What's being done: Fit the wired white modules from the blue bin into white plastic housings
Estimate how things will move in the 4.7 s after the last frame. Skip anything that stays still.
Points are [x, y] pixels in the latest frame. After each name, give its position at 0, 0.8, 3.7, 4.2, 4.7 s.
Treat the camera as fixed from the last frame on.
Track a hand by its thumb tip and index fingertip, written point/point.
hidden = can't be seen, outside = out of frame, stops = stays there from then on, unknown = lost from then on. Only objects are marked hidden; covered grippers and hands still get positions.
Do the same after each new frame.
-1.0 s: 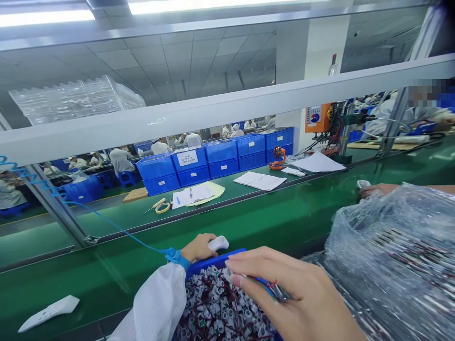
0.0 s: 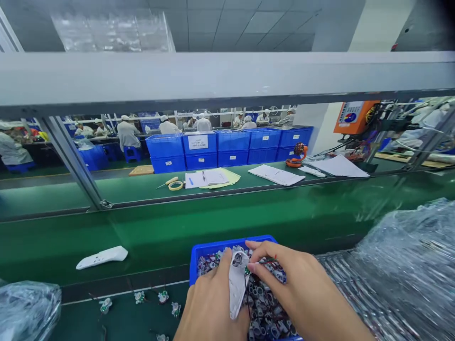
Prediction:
white plastic housing: [237, 281] [255, 314] [235, 249] [221, 241] [226, 260]
wired white module: [247, 268] [243, 270] hidden hidden [254, 294]
left hand: [240, 314]/[231, 251] [235, 325]/[243, 263] [203, 297]/[202, 236] [206, 283]/[196, 231] [211, 291]/[210, 241]
right hand: [255, 258]/[248, 267] [249, 267]/[246, 277] [226, 252]/[204, 238] unknown

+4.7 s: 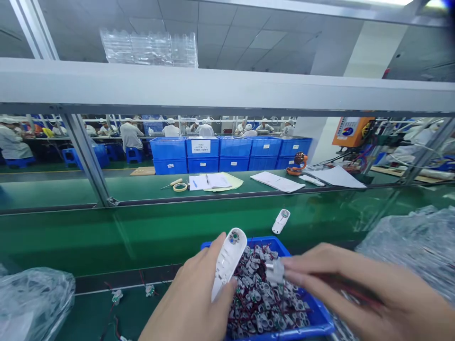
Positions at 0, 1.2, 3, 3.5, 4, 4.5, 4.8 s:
white plastic housing: [229, 262] [255, 267] [352, 242] stops
wired white module: [275, 273] [257, 258] hidden hidden hidden hidden hidden
wired white module: hidden hidden hidden hidden [253, 292] [270, 276] [247, 258]
left hand: [231, 276]/[225, 235] [244, 303]/[250, 253] outside/[258, 297] [253, 315]/[261, 290] [251, 298]/[262, 302] [277, 281]/[284, 275] [254, 265]/[258, 250]
right hand: [283, 261]/[279, 267] [257, 255]/[258, 258] [301, 242]/[298, 235] outside outside [296, 272]/[315, 292] [272, 261]/[270, 275]

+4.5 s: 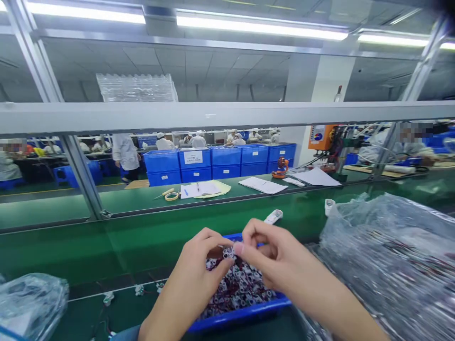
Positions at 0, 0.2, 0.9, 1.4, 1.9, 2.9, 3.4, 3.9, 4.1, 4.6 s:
wired white module: [227, 252] [211, 240] [223, 242] [227, 239] [221, 246] outside outside hidden hidden hidden
thin wired metal cylinder: hidden [235, 247] [247, 244] hidden hidden hidden hidden hidden hidden hidden
left hand: [232, 254]/[239, 251] [216, 245]/[220, 234] [224, 248]/[232, 236] [231, 246]/[242, 245] [218, 235]/[218, 225] outside outside [234, 277]/[232, 268] [237, 280]/[232, 272] [230, 278]/[228, 272]
right hand: [233, 239]/[249, 253] [223, 237]/[226, 250] [231, 234]/[228, 242] [218, 231]/[216, 241] [227, 246]/[219, 245] [256, 257]/[247, 228] unknown

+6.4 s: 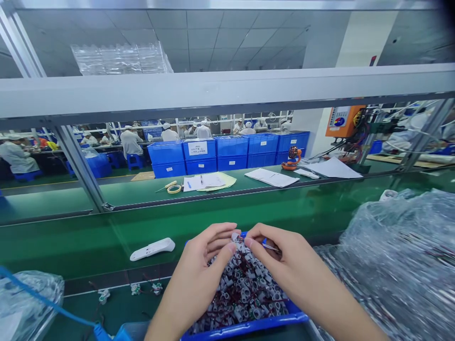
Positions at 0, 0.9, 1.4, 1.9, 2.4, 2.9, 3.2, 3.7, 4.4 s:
white plastic housing: [152, 249] [152, 249] [152, 249] [219, 224] [237, 283] [227, 284] [220, 284] [215, 284] [233, 277]
wired white module: [237, 239] [248, 248] [287, 227] [288, 223] [263, 264] [241, 267] [240, 265] [234, 270] hidden
thin wired metal cylinder: [270, 247] [284, 240] [292, 236] hidden hidden hidden hidden hidden hidden
left hand: [238, 239]/[241, 227] [239, 250]/[247, 254] [212, 220]/[208, 216] [215, 221]/[211, 217] [233, 288]/[228, 285] [236, 296]/[242, 283] [231, 303]/[234, 277] [222, 303]/[229, 265] [247, 308]/[240, 238]
right hand: [246, 237]/[246, 253] [244, 247]/[231, 245] [292, 228]/[274, 214] [297, 222]/[281, 218] [268, 256]/[260, 262] [245, 257]/[243, 269] [248, 261]/[242, 270] [247, 268]/[242, 277] [252, 251]/[239, 259]

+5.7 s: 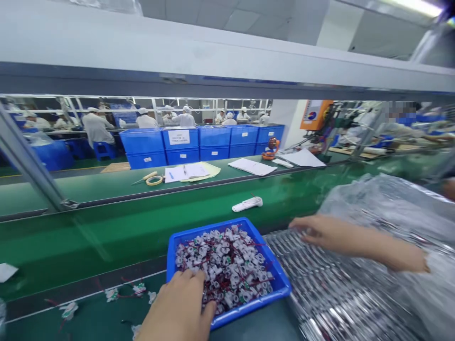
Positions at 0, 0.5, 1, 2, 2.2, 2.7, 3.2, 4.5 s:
wired white module: hidden hidden hidden [227, 284] [233, 246] [232, 241] [232, 251] [236, 269]
thin wired metal cylinder: hidden hidden [389, 315] [293, 261] [273, 250] [264, 244] [241, 254] [245, 266]
left hand: [207, 299]/[208, 280] [204, 293]/[210, 315] [232, 294]/[232, 272] [225, 284]/[234, 278] [235, 246]/[237, 236] [235, 246]/[238, 231] [217, 233]/[223, 231] [236, 273]/[239, 272]
right hand: [304, 235]/[290, 233] outside [406, 313]/[411, 338] [255, 232]/[259, 255] [241, 237]/[246, 260] [236, 234]/[238, 252] [226, 251]/[227, 258] [234, 272]/[227, 256]

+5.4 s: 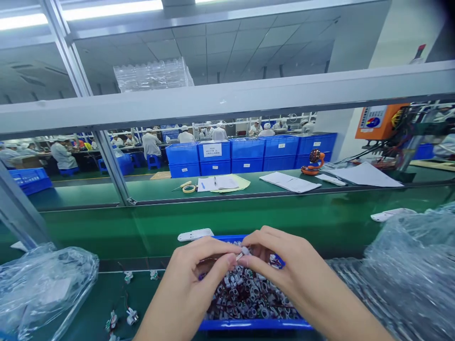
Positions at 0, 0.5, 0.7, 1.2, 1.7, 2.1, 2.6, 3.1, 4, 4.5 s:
white plastic housing: [196, 234] [196, 234] [220, 230] [223, 214] [220, 263] [222, 263] [230, 280] [230, 277] [236, 279] [241, 270]
wired white module: [242, 253] [268, 237] [279, 224] [280, 221] [245, 242] [234, 255] [234, 267] [236, 266] [247, 261] hidden
left hand: [238, 253]/[250, 254] [219, 225]/[217, 222] [224, 232]/[220, 229] [229, 225]/[224, 215] [227, 270]/[231, 252] [224, 279]/[234, 259] [231, 294]/[239, 271] [230, 292]/[238, 273] [228, 290]/[246, 266] [231, 314]/[248, 241]
right hand: [241, 251]/[242, 258] [277, 228]/[254, 232] [283, 222]/[266, 223] [280, 219]/[272, 220] [249, 235]/[244, 240] [234, 248]/[238, 257] [238, 257]/[240, 268] [244, 260]/[244, 268] [247, 260]/[239, 256] [253, 250]/[249, 253]

